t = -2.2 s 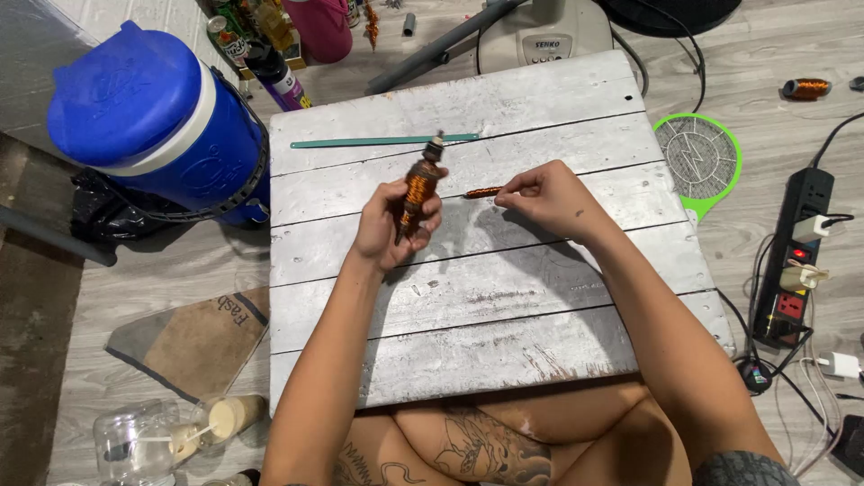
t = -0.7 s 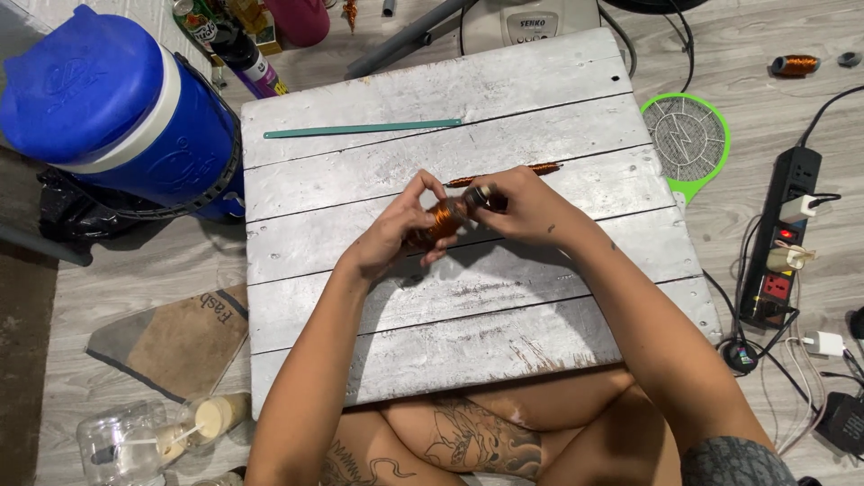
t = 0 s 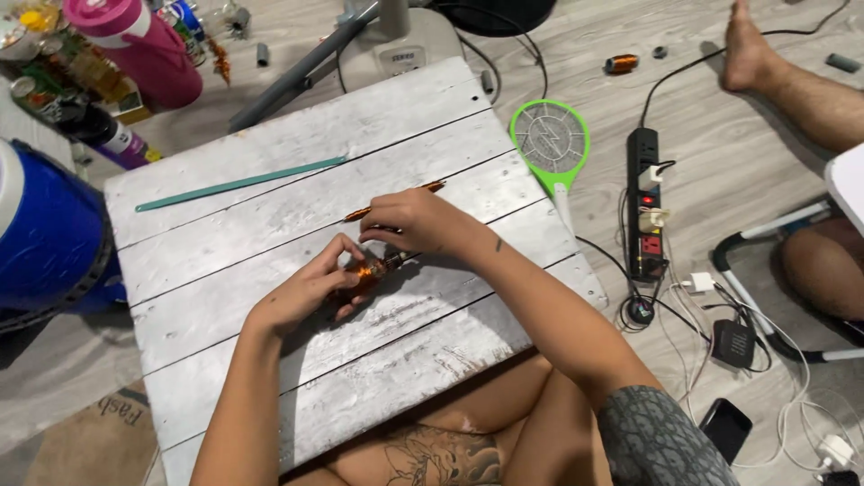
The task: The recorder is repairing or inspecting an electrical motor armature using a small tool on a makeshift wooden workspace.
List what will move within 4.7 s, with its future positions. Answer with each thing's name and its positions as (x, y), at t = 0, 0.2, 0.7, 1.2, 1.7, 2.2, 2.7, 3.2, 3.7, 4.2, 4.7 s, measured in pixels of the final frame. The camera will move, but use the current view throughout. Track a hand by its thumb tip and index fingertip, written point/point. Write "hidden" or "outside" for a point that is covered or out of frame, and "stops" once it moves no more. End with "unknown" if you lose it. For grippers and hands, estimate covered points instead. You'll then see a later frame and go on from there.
copper-wound motor armature: (365, 273) (365, 271) (355, 268) (338, 246) (313, 230) (363, 273) (340, 233) (311, 236) (329, 242) stops
left hand: (357, 278)/(359, 266) (357, 275)/(361, 264) (352, 269)/(361, 253) (334, 245)/(337, 226) (299, 226)/(304, 216) (354, 277)/(361, 255) (336, 237)/(325, 222) (295, 234)/(340, 207) (316, 255)/(353, 217) (340, 250)/(335, 213) (343, 259)/(330, 217)
right hand: (367, 237)/(367, 230) (362, 246)/(362, 235) (357, 254)/(357, 243) (357, 252)/(351, 240) (359, 239)/(363, 245) (373, 238)/(371, 232) (358, 254)/(359, 243) (355, 232)/(367, 228) (363, 223)/(368, 221) (365, 203)/(367, 200) (359, 214)/(354, 212)

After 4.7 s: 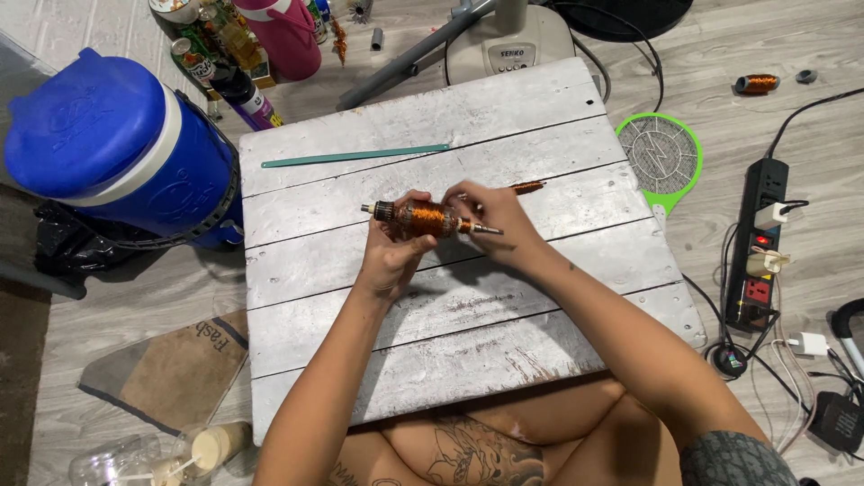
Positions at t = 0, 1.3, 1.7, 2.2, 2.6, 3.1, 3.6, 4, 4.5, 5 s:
copper-wound motor armature: (425, 219) (431, 241) (379, 196) (348, 185) (348, 181) (355, 183) (359, 184) (362, 184) (355, 180) (372, 185)
left hand: (437, 241)/(430, 200) (439, 271)/(441, 227) (375, 214)/(384, 178) (345, 197)/(351, 166) (350, 193)/(352, 167) (357, 192)/(361, 169) (360, 192)/(365, 168) (366, 193)/(366, 168) (356, 189)/(361, 167) (374, 193)/(374, 169)
right hand: (454, 201)/(450, 199) (450, 222)/(435, 217) (446, 232)/(437, 229) (440, 232)/(439, 228) (445, 230)/(432, 201) (458, 212)/(444, 195) (456, 214)/(445, 213) (451, 223)/(438, 211) (469, 216)/(463, 224) (441, 227)/(464, 238)

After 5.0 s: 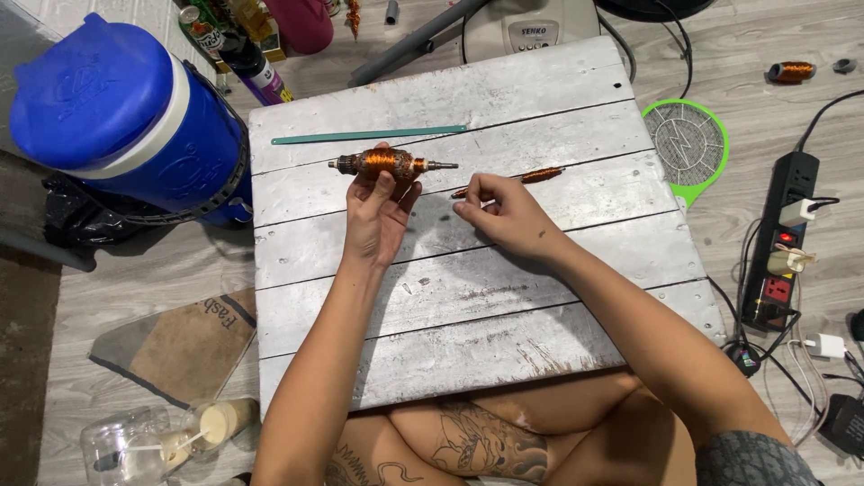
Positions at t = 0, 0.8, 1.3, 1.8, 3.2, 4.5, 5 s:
copper-wound motor armature: (385, 165) (419, 196) (399, 175) (423, 182) (446, 197) (445, 189) (445, 187)
thin metal rod wrapped with copper wire: (518, 180) (518, 180) (518, 180) (526, 190) (492, 210) hidden hidden
left hand: (386, 173)/(387, 148) (408, 208)/(432, 183) (388, 183)/(405, 167) (432, 193)/(426, 171) (455, 214)/(454, 185) (455, 201)/(448, 190) (458, 199)/(443, 177)
right hand: (455, 210)/(479, 222) (467, 193)/(450, 178) (447, 235)/(439, 233) (461, 253)/(444, 242) (463, 251)/(458, 238) (459, 241)/(455, 235) (465, 222)/(465, 214)

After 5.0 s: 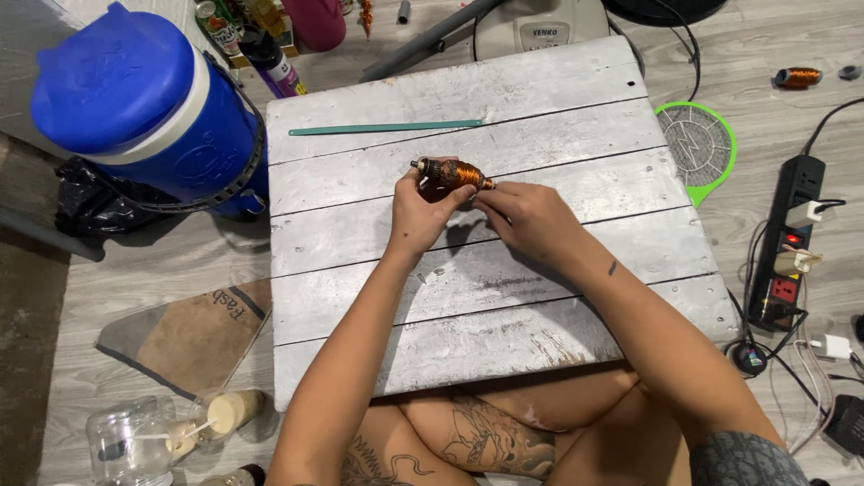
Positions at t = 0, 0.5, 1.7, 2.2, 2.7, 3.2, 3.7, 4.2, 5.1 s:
copper-wound motor armature: (458, 175) (462, 182) (454, 177) (476, 203) (461, 194) (442, 173) (470, 200) (458, 191) (471, 194)
thin metal rod wrapped with copper wire: hidden (486, 214) hidden (608, 192) (550, 186) (529, 189) (509, 197) (513, 205) (519, 219)
left hand: (471, 188)/(456, 166) (478, 199)/(466, 172) (465, 187)/(455, 164) (482, 223)/(483, 194) (468, 215)/(467, 185) (453, 184)/(442, 160) (476, 217)/(473, 194) (460, 210)/(459, 174) (480, 214)/(474, 184)
right hand: (479, 209)/(479, 201) (500, 198)/(493, 183) (475, 230)/(476, 226) (511, 190)/(498, 181) (484, 227)/(475, 210) (464, 230)/(472, 231) (507, 187)/(499, 176) (474, 221)/(470, 210) (508, 195)/(494, 180)

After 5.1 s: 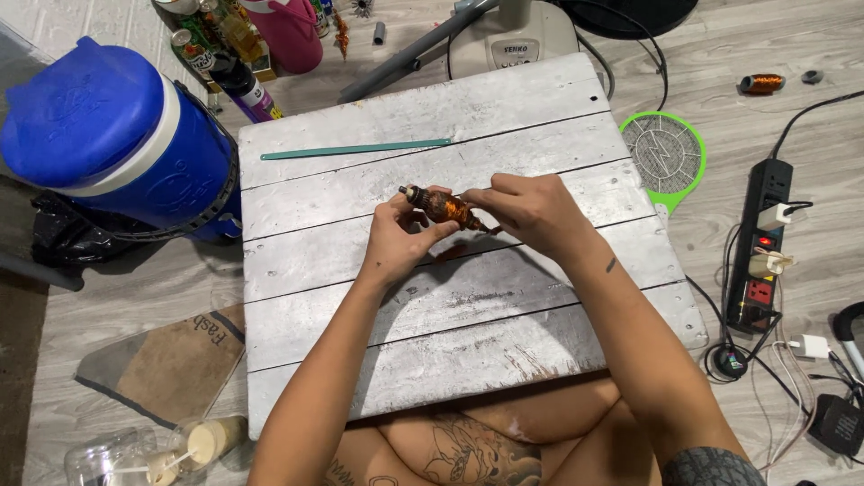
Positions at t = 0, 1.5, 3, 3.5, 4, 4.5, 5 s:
copper-wound motor armature: (447, 208) (416, 190) (418, 193) (431, 208) (441, 221) (419, 201) (357, 172)
thin metal rod wrapped with copper wire: (494, 231) (537, 294) hidden hidden hidden (551, 218) (564, 208)
left hand: (457, 227)/(450, 198) (428, 197)/(419, 178) (433, 207)/(423, 183) (440, 222)/(435, 197) (446, 241)/(447, 213) (424, 217)/(427, 182) (351, 183)/(357, 157)
right hand: (482, 207)/(467, 194) (459, 223)/(452, 209) (438, 235)/(429, 232) (462, 219)/(450, 206) (472, 201)/(460, 195) (460, 223)/(454, 212) (464, 210)/(463, 194)

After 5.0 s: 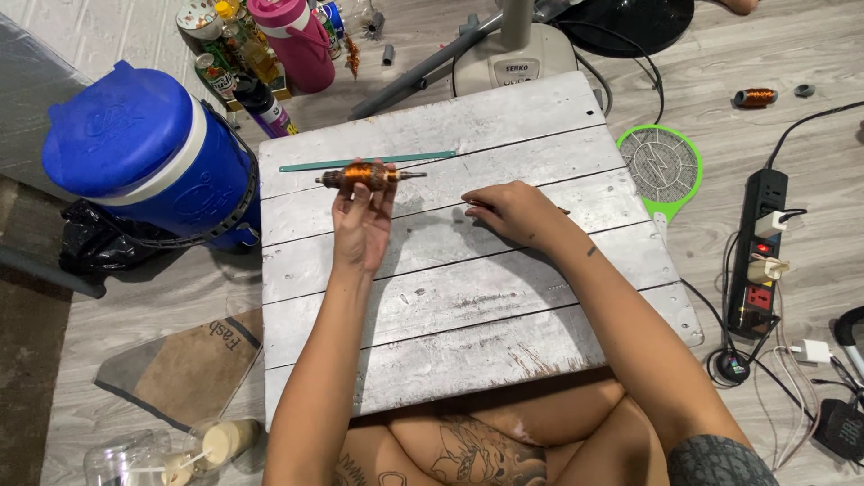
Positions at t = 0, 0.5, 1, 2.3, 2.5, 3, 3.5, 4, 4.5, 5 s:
copper-wound motor armature: (365, 177) (317, 169) (327, 178) (346, 177) (346, 172) (342, 168) (342, 172) (364, 176) (395, 183) (421, 202)
thin metal rod wrapped with copper wire: (562, 211) (576, 210) (588, 209) (556, 190) stops
left hand: (359, 186)/(365, 163) (307, 176)/(314, 165) (321, 181)/(325, 173) (342, 178)/(345, 173) (343, 173)/(347, 167) (338, 171)/(342, 163) (340, 176)/(343, 166) (364, 180)/(365, 172) (403, 191)/(396, 174) (430, 217)/(428, 190)
right hand: (467, 214)/(466, 200) (511, 176)/(500, 162) (526, 184)/(513, 168) (506, 201)/(495, 180) (388, 429)/(368, 400) (410, 450)/(399, 457) (448, 245)/(437, 253) (395, 224)/(387, 211) (430, 205)/(414, 198) (443, 178)/(437, 173)

